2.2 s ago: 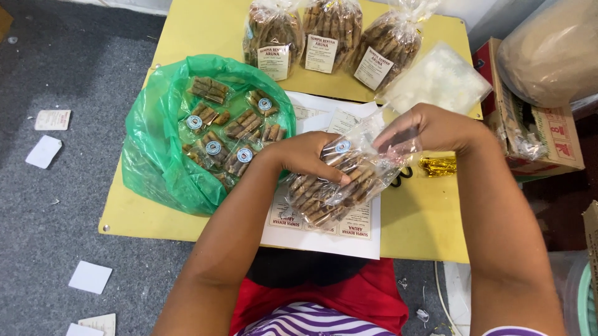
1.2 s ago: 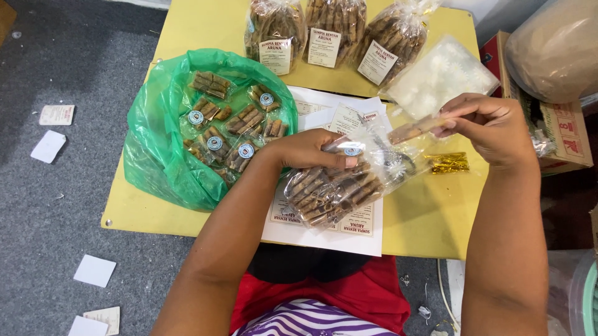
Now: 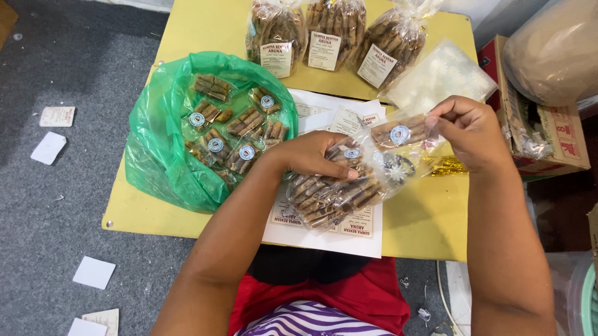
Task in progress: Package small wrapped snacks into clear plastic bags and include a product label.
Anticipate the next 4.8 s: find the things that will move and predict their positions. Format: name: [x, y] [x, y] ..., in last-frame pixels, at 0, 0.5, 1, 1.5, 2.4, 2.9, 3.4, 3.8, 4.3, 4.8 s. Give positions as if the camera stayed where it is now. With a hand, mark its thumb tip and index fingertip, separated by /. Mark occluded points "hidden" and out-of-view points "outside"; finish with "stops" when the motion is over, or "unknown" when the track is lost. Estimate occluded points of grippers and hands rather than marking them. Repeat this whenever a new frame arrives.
clear flower-print plastic bag of snacks: [350, 179] [349, 178] [342, 178] [344, 177] [345, 178] [346, 178] [341, 183] [349, 156] [356, 117] [349, 113]
wrapped snack pack with blue sticker: [402, 133] [356, 143] [347, 144] [348, 145] [347, 145] [348, 151] [347, 153] [336, 136] [323, 117] [318, 112]
left hand: [354, 179]/[356, 157] [353, 176]/[353, 150] [355, 156]/[342, 157] [360, 163]/[345, 161] [356, 167]/[351, 159] [355, 168]/[350, 165] [350, 157]/[344, 163] [343, 144]/[347, 133] [341, 119]/[343, 104] [347, 130]/[335, 98]
right hand: [430, 121]/[431, 115] [384, 133]/[378, 125] [377, 146]/[373, 135] [374, 155]/[370, 147] [375, 160]/[373, 152] [388, 153]/[378, 140] [362, 163]/[356, 154] [442, 101]/[423, 102] [400, 109]/[372, 89] [373, 118]/[367, 95]

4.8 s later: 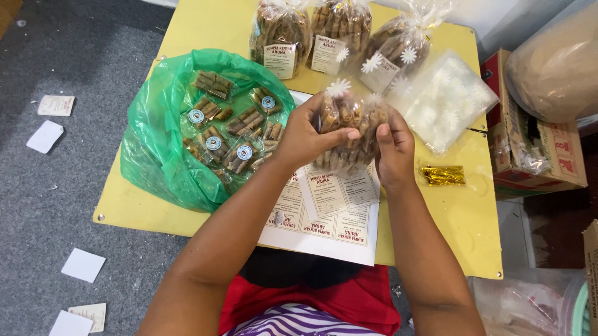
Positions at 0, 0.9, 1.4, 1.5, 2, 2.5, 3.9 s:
clear flower-print plastic bag of snacks: [360, 117] [335, 92] [360, 101] [358, 105] [358, 111] [357, 120] [342, 136]
wrapped snack pack with blue sticker: [329, 114] [321, 90] [370, 87] [366, 88] [360, 92] [358, 100] hidden
left hand: [357, 133]/[347, 101] [327, 111]/[325, 85] [293, 81]/[284, 46] [286, 69]/[295, 58] [285, 80]/[280, 79] [302, 131]/[322, 108] [333, 139]/[349, 120]
right hand: [384, 123]/[378, 100] [411, 116]/[353, 108] [434, 118]/[403, 97] [433, 117]/[400, 95] [432, 117]/[398, 97] [429, 118]/[399, 97] [376, 125]/[375, 129]

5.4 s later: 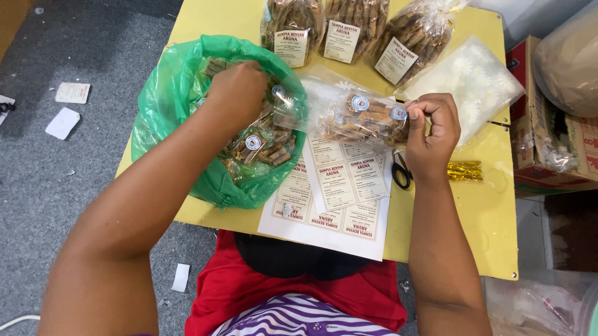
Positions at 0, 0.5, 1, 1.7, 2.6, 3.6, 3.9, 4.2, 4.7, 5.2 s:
wrapped snack pack with blue sticker: [278, 92] [278, 92] [277, 98] [281, 97] [262, 83] [257, 78] [267, 83] [280, 89] [321, 100] [346, 96]
left hand: [248, 100]/[258, 94] [287, 116]/[272, 88] [271, 95]/[264, 99] [266, 109]/[269, 98] [258, 80]/[260, 76] [258, 86]/[252, 67] [264, 90]/[256, 74] [277, 95]/[273, 81] [316, 101]/[316, 96] [326, 101]/[321, 100]

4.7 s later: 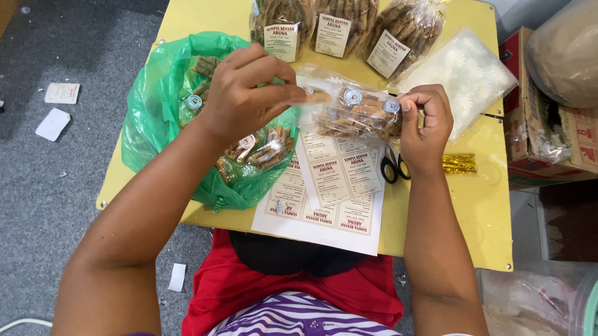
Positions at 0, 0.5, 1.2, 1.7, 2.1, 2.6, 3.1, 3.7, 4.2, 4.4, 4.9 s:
wrapped snack pack with blue sticker: [308, 95] [333, 91] [341, 96] [329, 93] [258, 106] [275, 99] stops
wrapped pack of brown snack rolls: [206, 67] [206, 67] [206, 67] [206, 67] [206, 67] [215, 68] [244, 89] [289, 89] [330, 91] [332, 91] [334, 99]
left hand: [307, 97]/[307, 92] [317, 96]/[312, 96] [331, 115]/[334, 103] [309, 93]/[322, 86] [230, 108]/[238, 102] [207, 92]/[233, 58] [246, 97]/[239, 85] [280, 99]/[280, 80] [309, 101]/[306, 88] [302, 93]/[299, 86] [322, 94]/[317, 93]

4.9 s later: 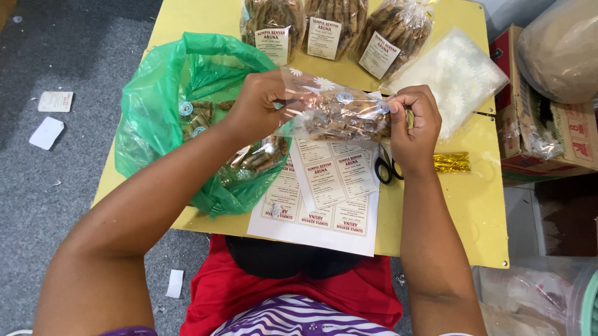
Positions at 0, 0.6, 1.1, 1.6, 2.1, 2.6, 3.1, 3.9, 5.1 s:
clear flower-print plastic bag of snacks: [336, 106] [336, 106] [336, 101] [351, 93] [337, 85] [356, 105] [358, 123] [355, 159] [352, 163]
wrapped snack pack with blue sticker: [349, 99] [357, 97] [362, 96] hidden hidden hidden hidden hidden hidden
wrapped pack of brown snack rolls: [322, 99] [334, 102] [342, 98] hidden hidden hidden hidden hidden hidden
left hand: [313, 94]/[308, 93] [309, 96]/[318, 103] [279, 57]/[292, 71] [292, 82]/[293, 44] [340, 81]/[322, 54] [353, 106]/[342, 85] [358, 136]/[348, 99] [365, 148]/[364, 126] [366, 146]/[366, 126]
right hand: [397, 98]/[392, 106] [394, 99]/[388, 103] [398, 96]/[390, 103] [411, 91]/[402, 100] [378, 99]/[375, 105] [394, 108]/[388, 92] [429, 94]/[427, 74] [397, 134]/[384, 137] [385, 143]/[375, 148]

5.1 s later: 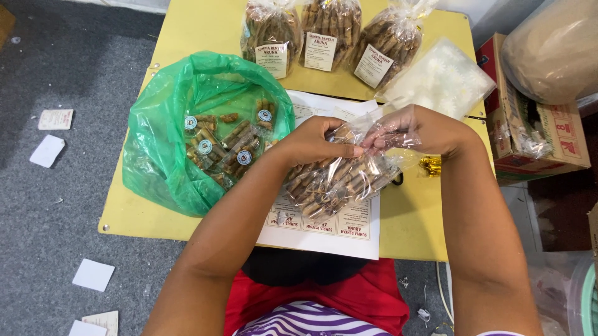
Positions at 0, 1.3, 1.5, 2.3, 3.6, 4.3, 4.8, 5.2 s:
clear flower-print plastic bag of snacks: [346, 168] [293, 132] [293, 133] [298, 126] [338, 142] [352, 141] [348, 147] [349, 150]
white printed product label: hidden [338, 137] [339, 139] [343, 153] [442, 70] [378, 120] [360, 139] [363, 143]
left hand: [358, 151]/[358, 132] [298, 105]/[276, 96] [298, 106]/[277, 96] [303, 108]/[284, 99] [349, 125]/[342, 103] [355, 121]/[351, 114] [360, 129]/[350, 118] [359, 157]/[350, 113]
right hand: [376, 148]/[367, 152] [339, 147]/[341, 127] [348, 146]/[344, 140] [361, 160]/[350, 150] [472, 64]/[470, 58] [400, 106]/[393, 103] [382, 114]/[372, 121] [369, 130]/[365, 126]

